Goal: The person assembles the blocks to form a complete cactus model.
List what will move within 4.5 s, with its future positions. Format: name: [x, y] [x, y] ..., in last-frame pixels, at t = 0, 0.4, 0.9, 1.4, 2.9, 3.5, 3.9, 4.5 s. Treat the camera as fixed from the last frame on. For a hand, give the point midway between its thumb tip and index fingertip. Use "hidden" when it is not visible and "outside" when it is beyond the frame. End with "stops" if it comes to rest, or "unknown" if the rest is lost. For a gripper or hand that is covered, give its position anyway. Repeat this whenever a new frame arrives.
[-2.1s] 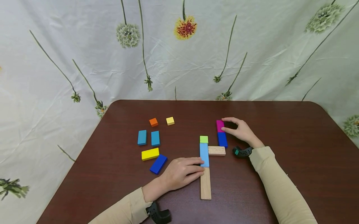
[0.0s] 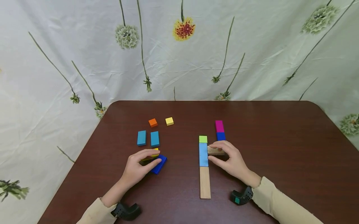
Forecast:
dark blue block: [159, 165] [160, 165] [163, 167] [163, 166] [192, 131] [202, 127] stops
left hand: [153, 157] [151, 161] [155, 164] [156, 165] [183, 129] [193, 124] stops
right hand: [202, 153] [197, 166] [196, 168] stops

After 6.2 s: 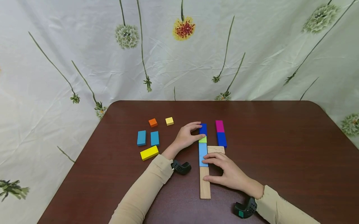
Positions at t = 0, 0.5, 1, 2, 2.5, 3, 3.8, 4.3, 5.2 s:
teal block: [155, 138] [155, 138] [155, 138] [155, 138] [155, 138] [155, 138] [155, 138] [156, 138] [167, 130]
left hand: [196, 130] [195, 129] [195, 128] [173, 123] [155, 129] [148, 134] [148, 137] [150, 137] [161, 128]

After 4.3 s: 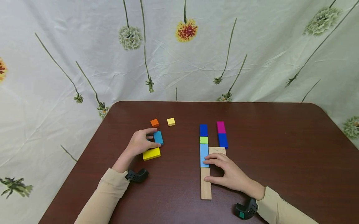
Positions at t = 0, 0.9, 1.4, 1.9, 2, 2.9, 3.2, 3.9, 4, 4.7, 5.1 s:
teal block: [158, 138] [169, 130] [185, 122] [196, 115] [197, 114] [200, 117] [200, 117] [200, 118] [200, 118] [203, 118] [203, 119]
left hand: [152, 137] [163, 128] [178, 120] [189, 114] [190, 113] [192, 115] [193, 114] [192, 115] [192, 115] [196, 120] [197, 121]

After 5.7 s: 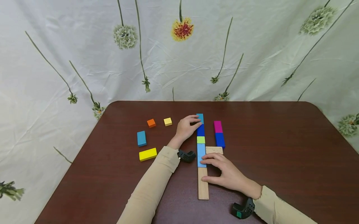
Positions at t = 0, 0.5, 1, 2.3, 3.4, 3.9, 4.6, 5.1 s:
small yellow cube: [168, 121] [168, 121] [168, 121] [173, 120] [196, 109] [198, 109] stops
left hand: [194, 121] [194, 121] [187, 114] [166, 119] [188, 108] stops

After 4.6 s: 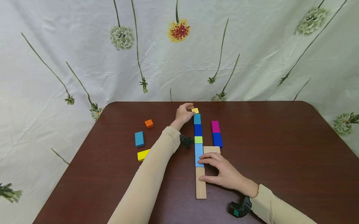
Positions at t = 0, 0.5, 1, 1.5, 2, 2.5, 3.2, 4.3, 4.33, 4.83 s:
long yellow block: [143, 155] [143, 155] [143, 155] [143, 155] [143, 155] [143, 155] [147, 154] [161, 144] [162, 144] [177, 132]
left hand: [187, 108] [187, 108] [188, 108] [186, 109] [178, 112] [150, 125] [136, 148] [151, 144] [152, 143] [167, 131]

